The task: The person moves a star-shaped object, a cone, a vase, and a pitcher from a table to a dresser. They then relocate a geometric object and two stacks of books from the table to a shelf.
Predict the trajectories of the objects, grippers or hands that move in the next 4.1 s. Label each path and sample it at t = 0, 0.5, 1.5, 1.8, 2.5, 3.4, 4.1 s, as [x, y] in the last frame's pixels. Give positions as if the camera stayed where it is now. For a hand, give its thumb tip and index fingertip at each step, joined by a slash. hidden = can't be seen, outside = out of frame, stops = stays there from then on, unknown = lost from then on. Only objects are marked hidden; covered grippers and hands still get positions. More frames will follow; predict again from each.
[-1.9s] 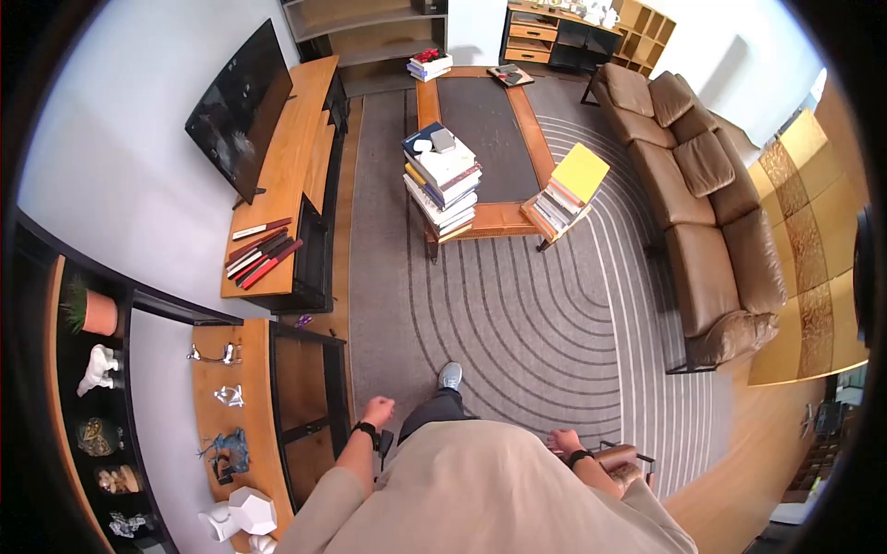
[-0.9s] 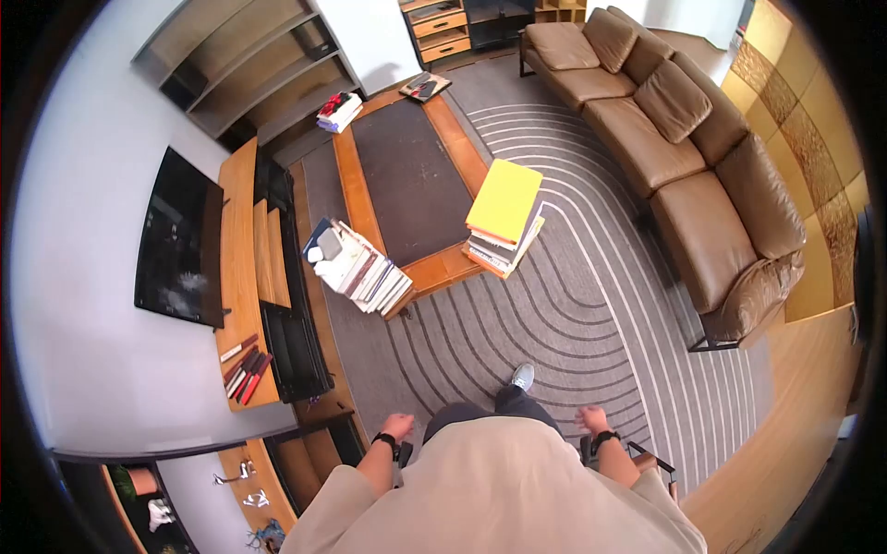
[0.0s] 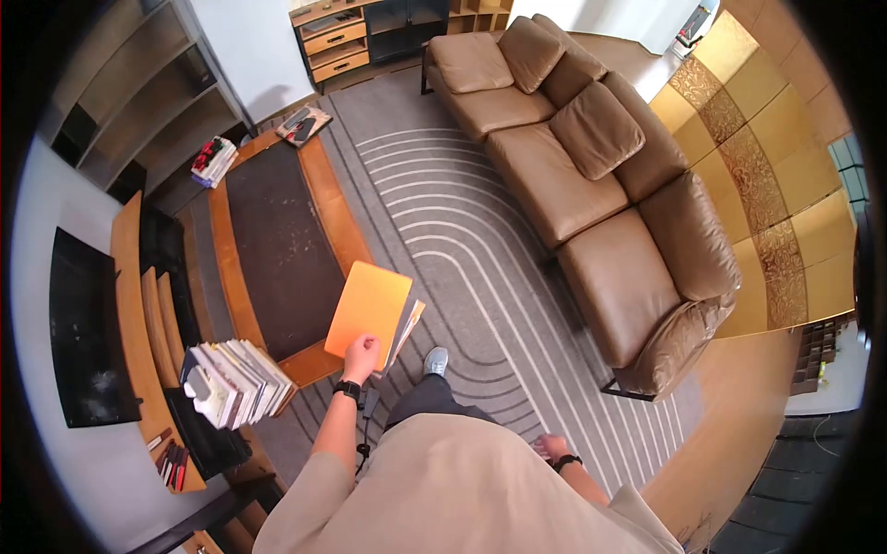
left hand: [376, 341]/[375, 342] [376, 330]/[377, 338] [415, 235]/[421, 243] [393, 169]/[399, 177] [362, 143]/[366, 147] [319, 105]/[323, 106] [307, 79]/[310, 82]
right hand: [540, 436]/[537, 440] [574, 342]/[570, 345] [553, 199]/[553, 204] [529, 145]/[528, 150] [479, 117]/[483, 121] [405, 48]/[406, 52] [381, 42]/[385, 46]

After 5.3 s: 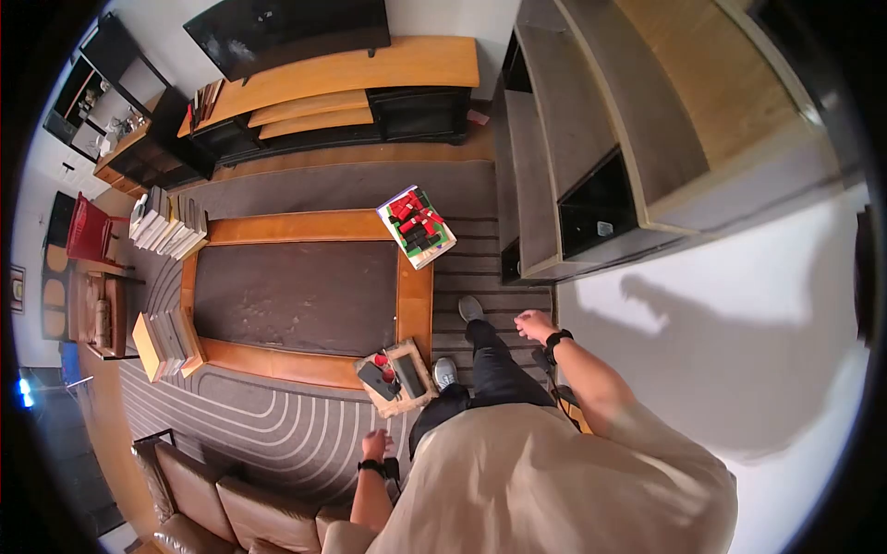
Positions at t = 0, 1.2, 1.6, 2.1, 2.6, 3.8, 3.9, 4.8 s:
left hand: [382, 429]/[387, 431] [428, 384]/[430, 385] [431, 374]/[433, 375] [435, 382]/[437, 385] [441, 389]/[443, 391] [387, 284]/[397, 290] [386, 276]/[397, 281] [383, 268]/[394, 263]
right hand: [515, 319]/[516, 323] [444, 231]/[438, 243] [448, 220]/[440, 236] [446, 227]/[441, 235] [443, 241]/[437, 233] [432, 187]/[432, 200] [428, 190]/[427, 202] [435, 202]/[427, 209]

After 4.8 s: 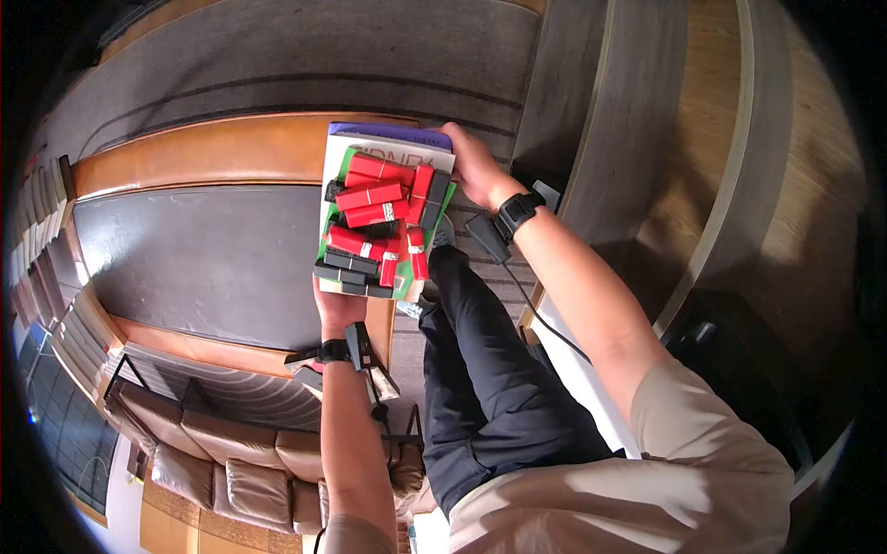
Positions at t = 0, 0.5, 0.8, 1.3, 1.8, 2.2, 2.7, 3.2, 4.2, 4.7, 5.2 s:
stack of books topped with red and black lipsticks: [383, 215] [377, 221] [366, 231] [362, 256] [371, 267] [385, 304] [460, 334] [431, 381] [270, 406] [185, 413] [137, 398]
left hand: [318, 262]/[339, 245] [311, 283]/[333, 264] [290, 285]/[315, 261] [298, 282]/[321, 267] [295, 283]/[324, 271] [306, 309]/[332, 298] [354, 313]/[386, 302] [344, 350]/[372, 345] [257, 407]/[260, 397] [194, 407]/[192, 400] [151, 403]/[149, 394]
right hand: [442, 131]/[421, 139] [437, 137]/[414, 147] [441, 143]/[411, 150] [441, 172]/[419, 184] [454, 196]/[430, 204] [469, 239]/[445, 242] [545, 274]/[518, 274] [515, 331]/[491, 323] [282, 330]/[280, 330] [161, 357]/[167, 362] [117, 344]/[126, 350]

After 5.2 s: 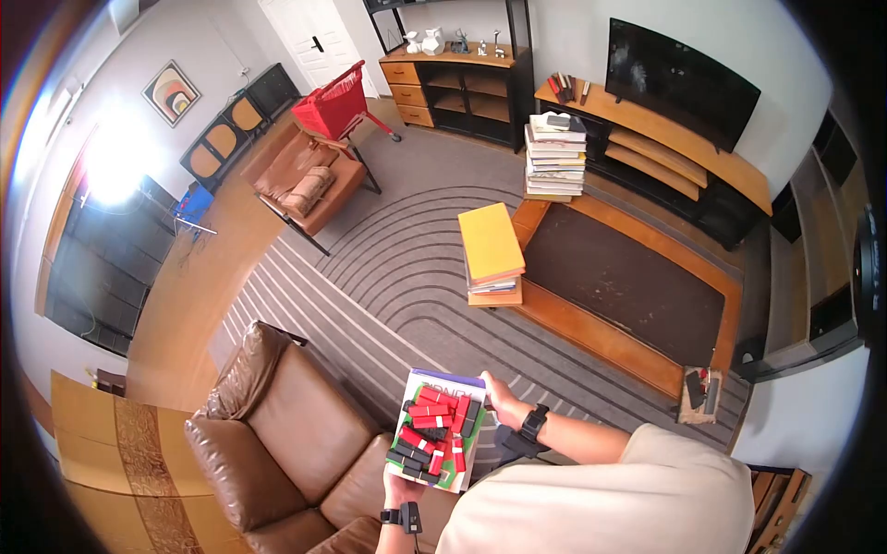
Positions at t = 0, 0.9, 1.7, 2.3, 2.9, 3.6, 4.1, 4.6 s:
stack of books topped with red and black lipsticks: [435, 429] [334, 276] [372, 170] [442, 105] [503, 99] [576, 106] [598, 121] [604, 123]
left hand: [399, 449]/[415, 440] [308, 294]/[321, 290] [345, 177]/[357, 177] [421, 110]/[431, 111] [483, 93]/[491, 97] [559, 101]/[563, 104] [575, 111]/[582, 114] [576, 124]/[583, 127]
right hand: [482, 375]/[473, 389] [382, 237]/[372, 251] [420, 159]/[409, 166] [483, 105]/[475, 108] [538, 114]/[529, 115] [606, 123]/[599, 122] [627, 141]/[621, 142] [636, 131]/[631, 132]

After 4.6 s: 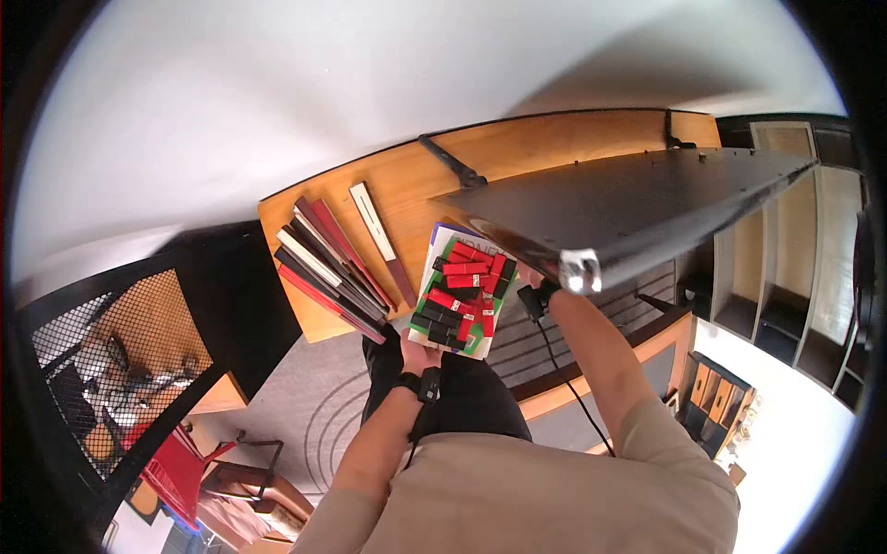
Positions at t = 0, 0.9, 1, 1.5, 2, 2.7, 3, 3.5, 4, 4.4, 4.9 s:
stack of books topped with red and black lipsticks: [462, 292] [439, 285] [439, 287] [438, 307] stops
left hand: [409, 325]/[425, 317] [392, 328]/[406, 319] [393, 330]/[407, 326] [329, 335]/[340, 334] [283, 381]/[288, 385] [292, 453]/[295, 450] [260, 477]/[263, 476] [275, 508]/[277, 500] [258, 505]/[255, 505] [289, 515]/[290, 512] [310, 532]/[309, 528]
right hand: [524, 234]/[510, 234] [479, 225]/[471, 226] [487, 228]/[479, 232] [500, 336]/[493, 340] [464, 441]/[457, 436] [435, 495]/[430, 492] [424, 500]/[418, 500] [400, 511]/[396, 510] [401, 551]/[398, 550] outside outside

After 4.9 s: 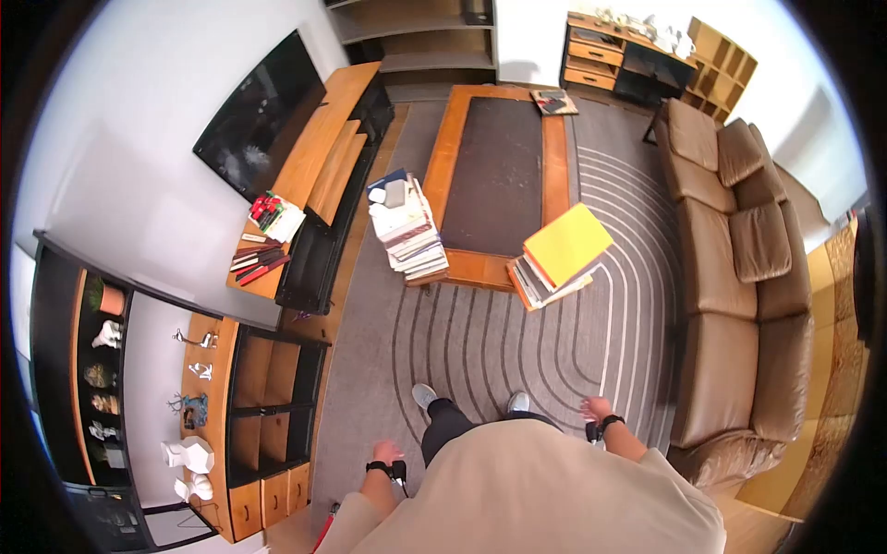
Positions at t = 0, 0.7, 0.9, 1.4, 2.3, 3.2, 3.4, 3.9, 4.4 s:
left hand: [392, 437]/[396, 439] [459, 375]/[461, 379] [482, 343]/[482, 348] [513, 286]/[514, 292] [567, 284]/[554, 299] [630, 388]/[632, 386] [638, 376]/[637, 377] [639, 324]/[638, 327] [623, 279]/[616, 290]
right hand: [587, 402]/[583, 403] [623, 392]/[620, 393] [636, 368]/[633, 372] [633, 250]/[637, 257] [606, 210]/[601, 229] [630, 225]/[632, 233] [625, 223]/[626, 230] [608, 211]/[611, 215] [598, 208]/[599, 211]

